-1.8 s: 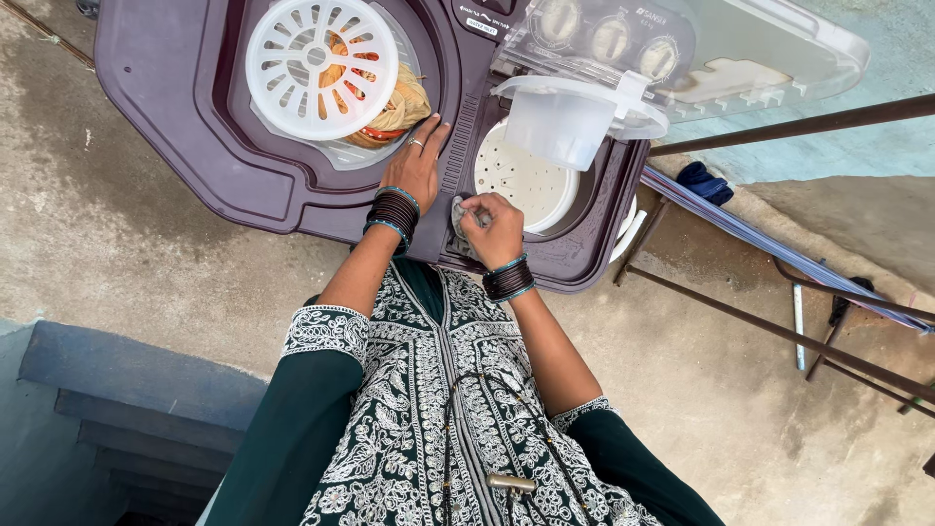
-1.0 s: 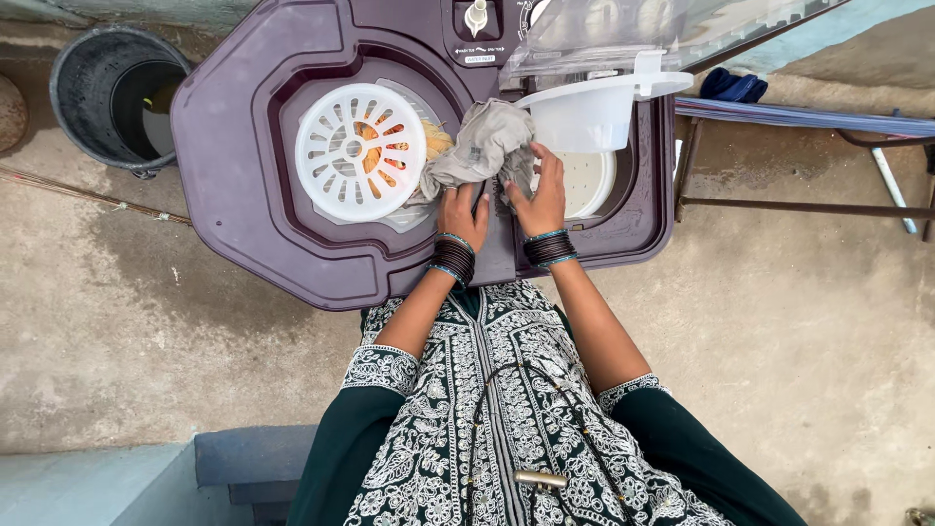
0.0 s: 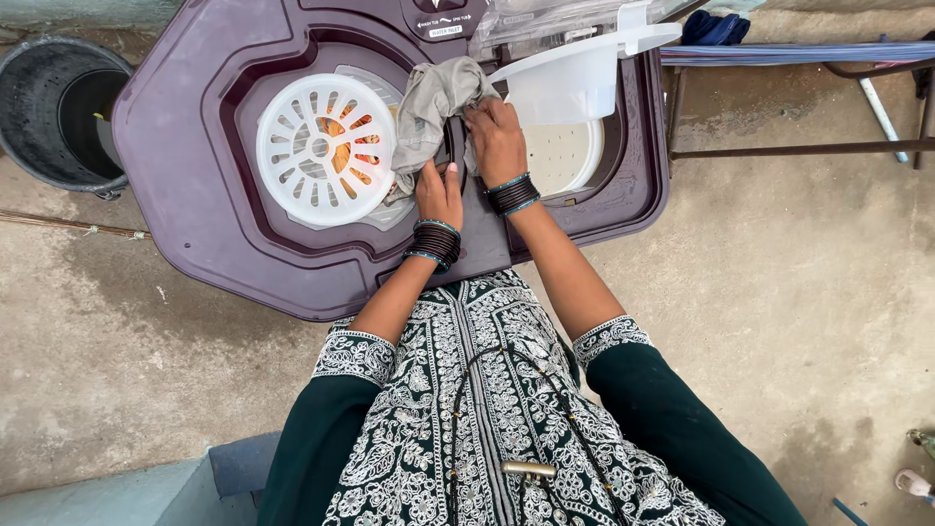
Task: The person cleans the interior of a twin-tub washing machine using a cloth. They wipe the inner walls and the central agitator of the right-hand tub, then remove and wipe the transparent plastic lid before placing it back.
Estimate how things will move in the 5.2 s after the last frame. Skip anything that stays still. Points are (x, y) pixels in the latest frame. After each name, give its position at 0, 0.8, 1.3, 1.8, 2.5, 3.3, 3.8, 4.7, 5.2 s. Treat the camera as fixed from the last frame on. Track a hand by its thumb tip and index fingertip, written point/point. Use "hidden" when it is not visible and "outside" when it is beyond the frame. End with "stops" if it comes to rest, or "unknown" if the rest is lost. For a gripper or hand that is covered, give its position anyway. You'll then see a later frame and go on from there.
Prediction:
grey cleaning cloth: (434, 105) (439, 86) (454, 111) (445, 79) (453, 102) (459, 98) (458, 96) (450, 92) (449, 91)
left hand: (452, 165)/(436, 155) (455, 154)/(443, 131) (457, 150)/(444, 129) (454, 142)/(435, 106) (452, 143)/(436, 110) (451, 144)/(452, 126) (450, 146)/(452, 129) stops
right hand: (471, 123)/(469, 112) (470, 82)/(465, 71) (487, 183)/(482, 174) (471, 116)/(463, 89) (495, 186)/(491, 178) (495, 177)/(492, 170) (484, 174)/(482, 169) (484, 148)/(484, 145) (492, 140)/(493, 134)

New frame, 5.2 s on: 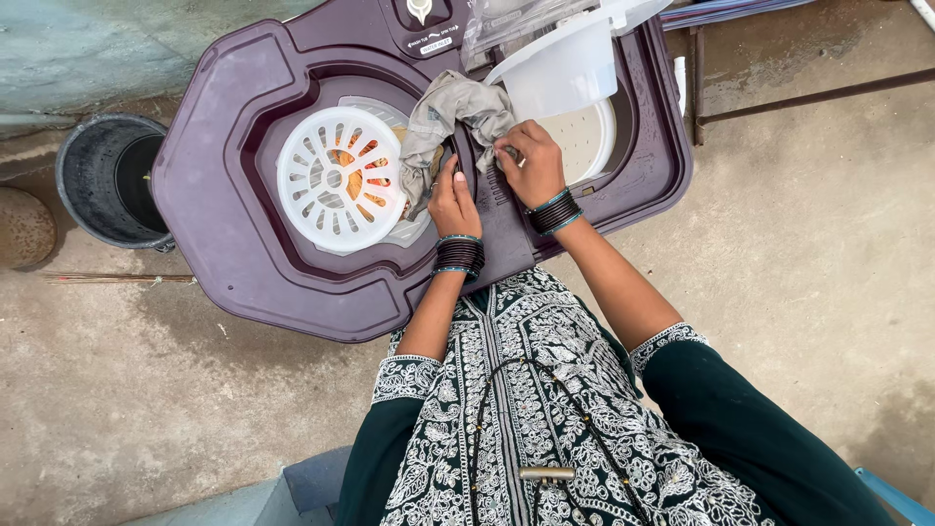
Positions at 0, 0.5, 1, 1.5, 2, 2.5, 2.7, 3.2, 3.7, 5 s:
grey cleaning cloth: (450, 114) (448, 114) (451, 110) (443, 113) (441, 115) (439, 111) (436, 112) (432, 115) (474, 124) (568, 134)
left hand: (457, 174)/(454, 155) (458, 175)/(455, 155) (462, 171)/(455, 152) (467, 173)/(453, 152) (467, 172)/(452, 152) (468, 171)/(452, 150) (468, 170)/(452, 149) (465, 171)/(451, 149) (453, 179)/(429, 146) (504, 178)/(508, 158)
right hand: (499, 155)/(499, 149) (488, 150)/(488, 144) (485, 156)/(486, 148) (485, 138)/(487, 134) (477, 130)/(479, 127) (475, 119)/(476, 117) (472, 113)/(473, 111) (463, 98)/(463, 93) (502, 209)/(501, 201) (578, 131)/(590, 128)

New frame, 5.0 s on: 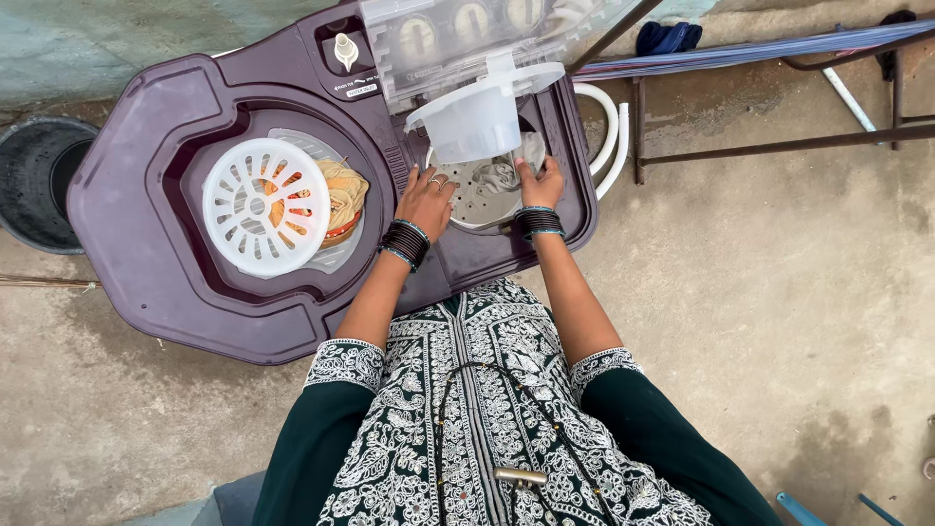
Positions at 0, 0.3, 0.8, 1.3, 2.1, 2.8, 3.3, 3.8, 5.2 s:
grey cleaning cloth: (511, 164) (528, 170) (496, 182) (466, 193) (496, 180) (521, 168) (478, 216) (526, 155) hidden
left hand: (448, 203)/(453, 184) (446, 194)/(449, 175) (448, 193)/(457, 162) (453, 189)/(463, 160) stops
right hand: (520, 162)/(531, 159) (504, 145)/(515, 138) (457, 149)/(462, 143) (454, 188)/(443, 176) (523, 171)/(525, 168) (527, 180)/(534, 181) (478, 222)/(491, 217) (536, 128)/(531, 131) (480, 172)/(478, 168)

